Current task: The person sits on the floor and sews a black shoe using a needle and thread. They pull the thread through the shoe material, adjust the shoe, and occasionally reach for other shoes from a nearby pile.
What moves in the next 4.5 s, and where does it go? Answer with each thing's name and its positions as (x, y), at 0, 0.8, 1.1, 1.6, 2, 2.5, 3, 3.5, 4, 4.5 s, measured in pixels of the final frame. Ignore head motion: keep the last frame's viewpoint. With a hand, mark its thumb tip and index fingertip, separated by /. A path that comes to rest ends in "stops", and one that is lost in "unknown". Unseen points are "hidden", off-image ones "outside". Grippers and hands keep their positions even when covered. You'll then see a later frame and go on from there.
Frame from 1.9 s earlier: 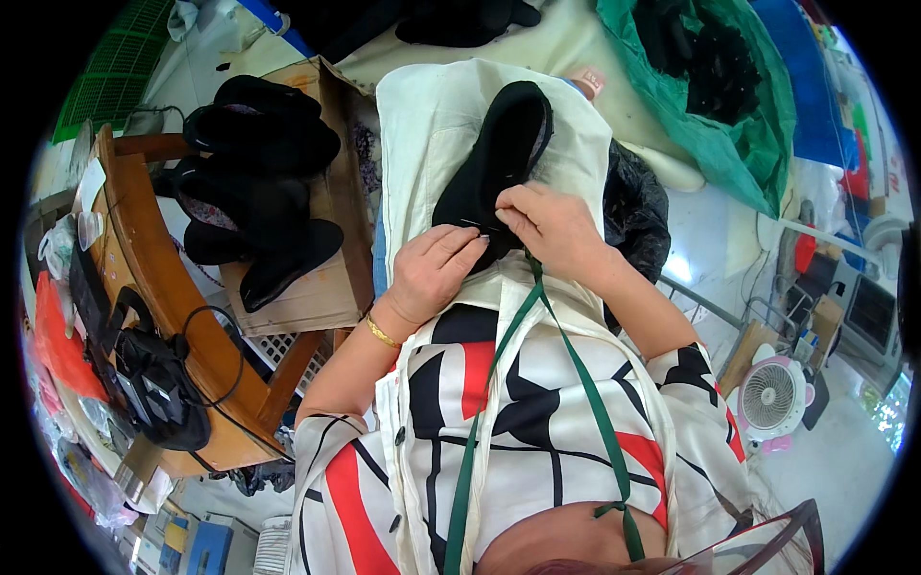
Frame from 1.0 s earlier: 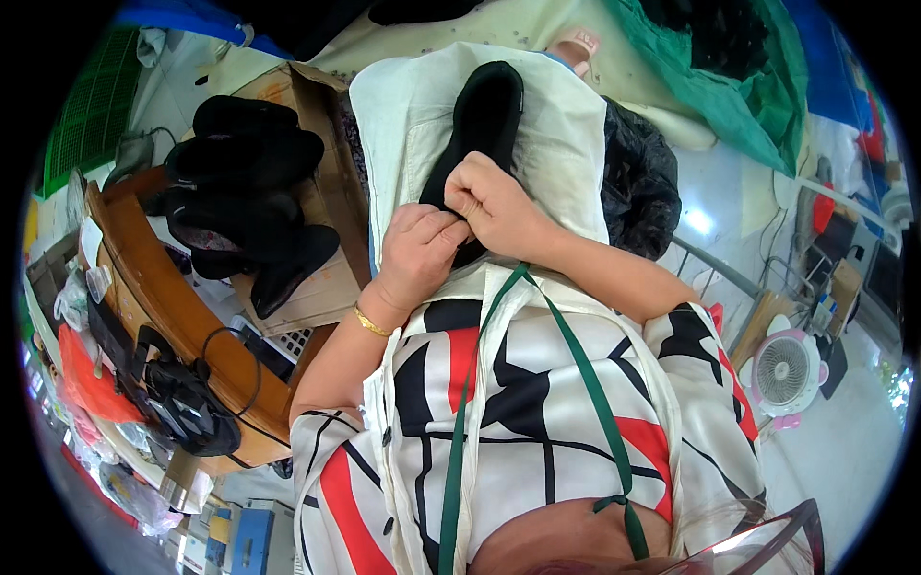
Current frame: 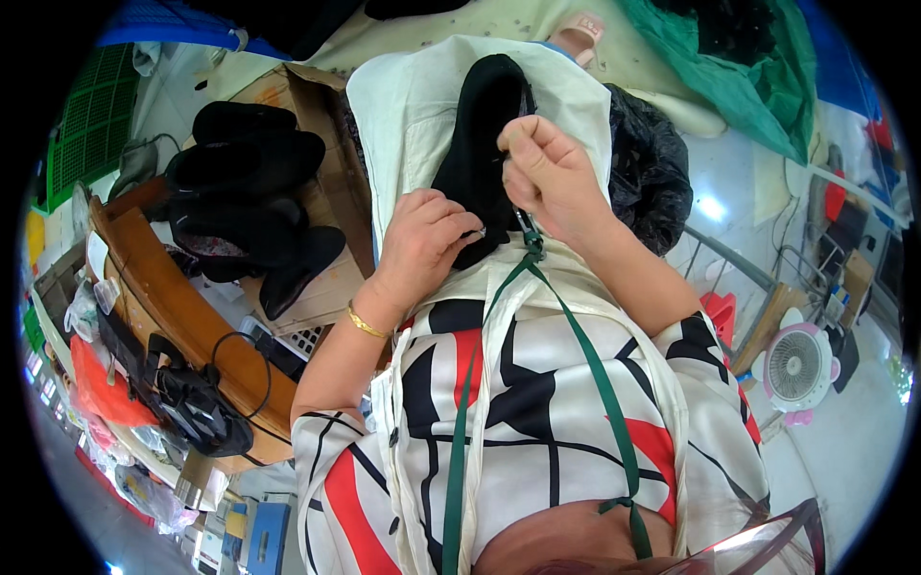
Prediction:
black cloth shoe: (481, 158) (488, 156) (488, 157) (487, 156) (488, 155) (487, 156) (484, 157) (484, 156) (486, 149) (491, 139)
sewing needle with thread: (505, 144) (484, 226) (483, 230) (524, 174) (486, 228) (482, 230) (482, 227) (482, 223) hidden hidden
left hand: (468, 237)/(476, 224) (458, 241)/(459, 228) (452, 247)/(459, 229) (452, 246)/(459, 229) (452, 245)/(460, 229) (452, 247)/(461, 230) (457, 243)/(459, 230) (459, 252)/(465, 232) stops
right hand: (519, 136)/(507, 152) (505, 232)/(502, 225) (509, 236)/(505, 233) (540, 205)/(535, 192) (511, 237)/(504, 229) (507, 242)/(506, 235) (495, 243)/(501, 237) (484, 232)/(487, 216) (468, 223)/(477, 219) (430, 199)/(441, 194)

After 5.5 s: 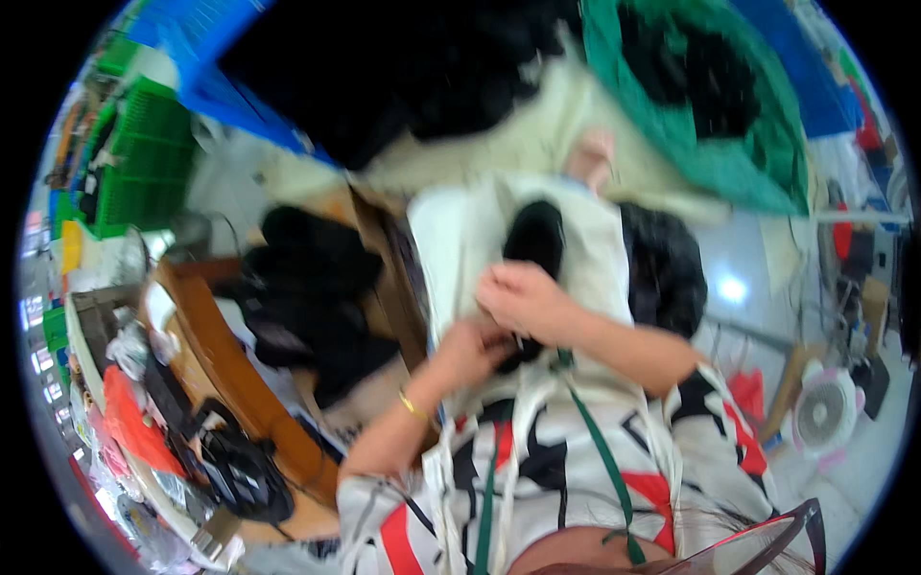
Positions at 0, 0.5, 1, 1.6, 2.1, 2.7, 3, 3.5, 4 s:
black cloth shoe: (530, 259) (512, 285) (512, 272) (487, 308) stops
sewing needle with thread: hidden (508, 291) (508, 315) hidden hidden hidden hidden (502, 272) (466, 279)
left hand: (509, 349)/(512, 338) (504, 366)/(469, 360) (450, 334)/(430, 324) (425, 243)/(423, 222) (444, 239)/(428, 268) (443, 244)/(428, 264) (499, 280)/(456, 276) (447, 261)/(440, 270) (445, 272)/(442, 277)
right hand: (477, 293)/(486, 305) (525, 325)/(534, 307) (528, 344)/(542, 329) (481, 295)/(503, 294) (472, 293)/(498, 291) (492, 306)/(512, 309) (487, 313)/(503, 310) (513, 289)/(508, 277) (483, 287)/(482, 284)

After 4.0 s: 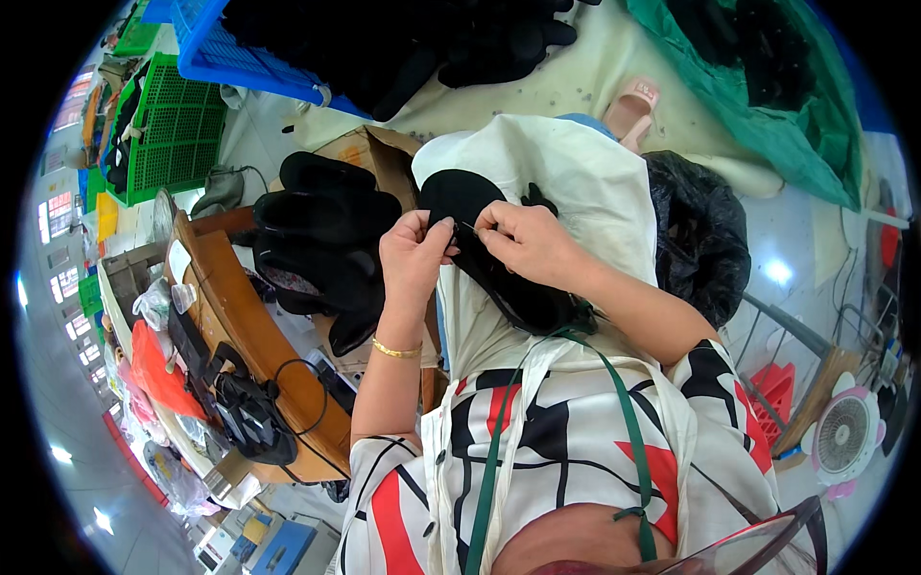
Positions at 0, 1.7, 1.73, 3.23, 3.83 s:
right hand: (488, 237)/(489, 234) (481, 230)/(478, 227) (481, 230)/(478, 227) (447, 204)/(458, 202) (495, 184)/(500, 177)

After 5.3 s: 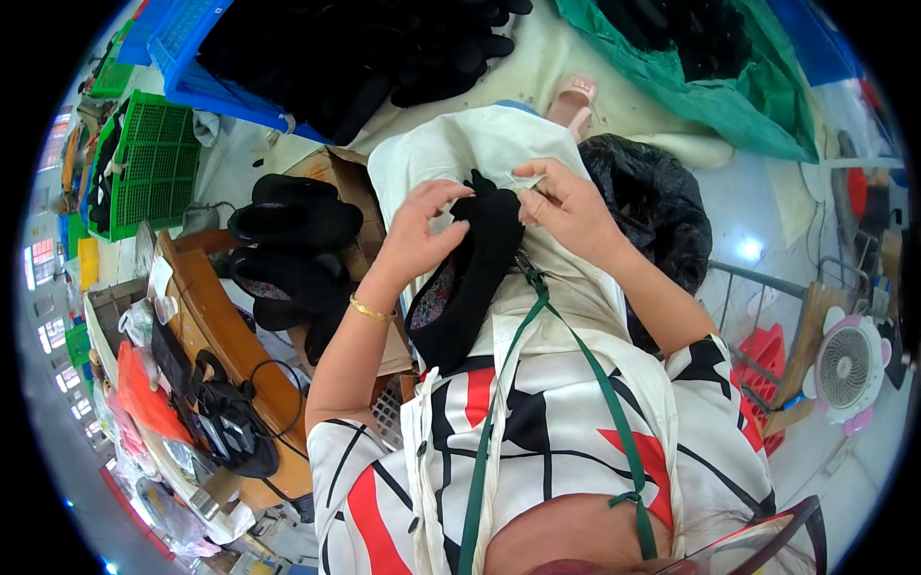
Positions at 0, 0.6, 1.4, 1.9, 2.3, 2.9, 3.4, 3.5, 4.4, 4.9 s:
black cloth shoe: (466, 279) (464, 287) (460, 291) (462, 288) (465, 281) (464, 274) (473, 259) stops
small thread snips: (525, 267) (525, 267) (525, 267) (525, 267) (525, 267) (525, 267) (524, 272) (524, 272) (508, 235) (511, 234)
left hand: (462, 222)/(466, 203) (467, 235)/(458, 241) (465, 232)/(461, 235) (460, 233)/(453, 231) (470, 233)/(461, 229) (477, 214)/(465, 190) (508, 291)/(500, 288) (509, 297)/(500, 291) (520, 296)/(515, 284) (521, 298)/(514, 287)
right hand: (522, 196)/(520, 194) (493, 215)/(494, 213) (473, 218)/(474, 216) (491, 199)/(493, 198) (496, 204)/(495, 203) (502, 184)/(502, 181) (521, 285)/(544, 269) (529, 283)/(544, 266) (517, 245)/(516, 226) (517, 241)/(519, 224)

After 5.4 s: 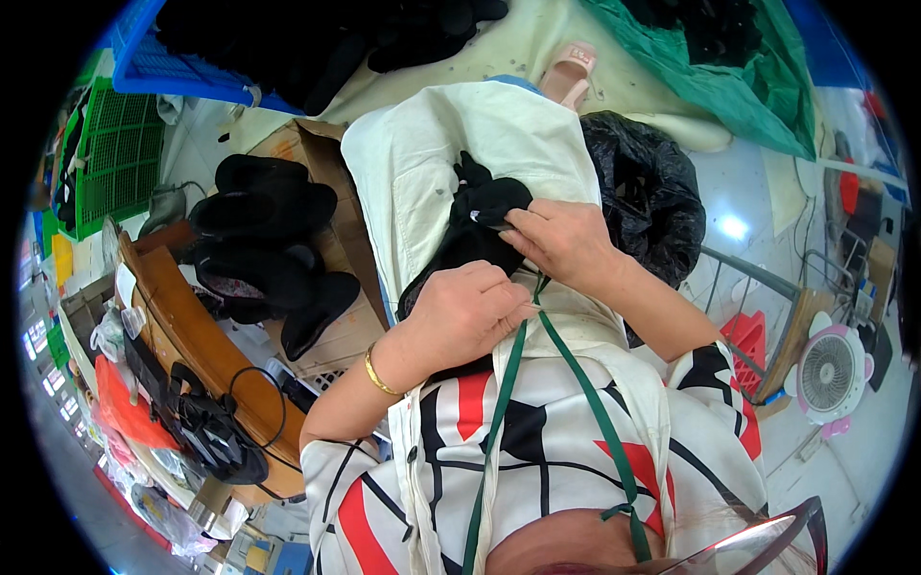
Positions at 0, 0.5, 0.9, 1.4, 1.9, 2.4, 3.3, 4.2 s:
black cloth shoe: (462, 254) (462, 254) (477, 255) (460, 256) (449, 263) (514, 143) hidden hidden
small thread snips: (508, 226) (495, 198) (533, 250) stops
left hand: (525, 305)/(518, 295) (497, 248)/(501, 260) (492, 270)/(469, 259) (454, 286)/(448, 287) (438, 277)/(433, 286) (437, 240)/(437, 235) (380, 283)/(380, 284) (390, 243)/(396, 247)
right hand: (514, 240)/(518, 221) (489, 241)/(480, 234) (564, 177)/(560, 183) (521, 236)/(550, 242) (509, 262)/(538, 261) (615, 140)/(598, 152) (513, 129)/(510, 139) (435, 202)/(419, 186)

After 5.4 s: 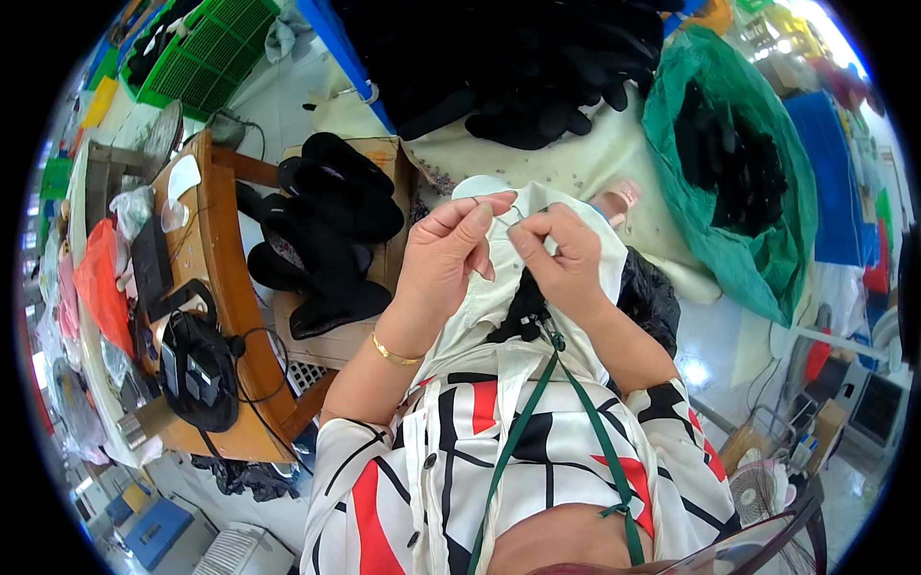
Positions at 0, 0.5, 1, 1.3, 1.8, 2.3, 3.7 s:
sewing needle with thread: (517, 214) (520, 246) (519, 244) (516, 246) (521, 254) (524, 255) (515, 258)
left hand: (476, 210)/(495, 204) (481, 238)/(483, 243) (524, 261)/(527, 264) (522, 265)/(524, 265) (511, 255)/(516, 253) (511, 251)/(516, 256) (506, 255)/(513, 263)
right hand: (512, 238)/(519, 235) (534, 243)/(522, 240) (535, 242)/(527, 247) (532, 244)/(522, 247) (535, 247)/(528, 250) (538, 238)/(532, 240) (532, 249)/(527, 255)

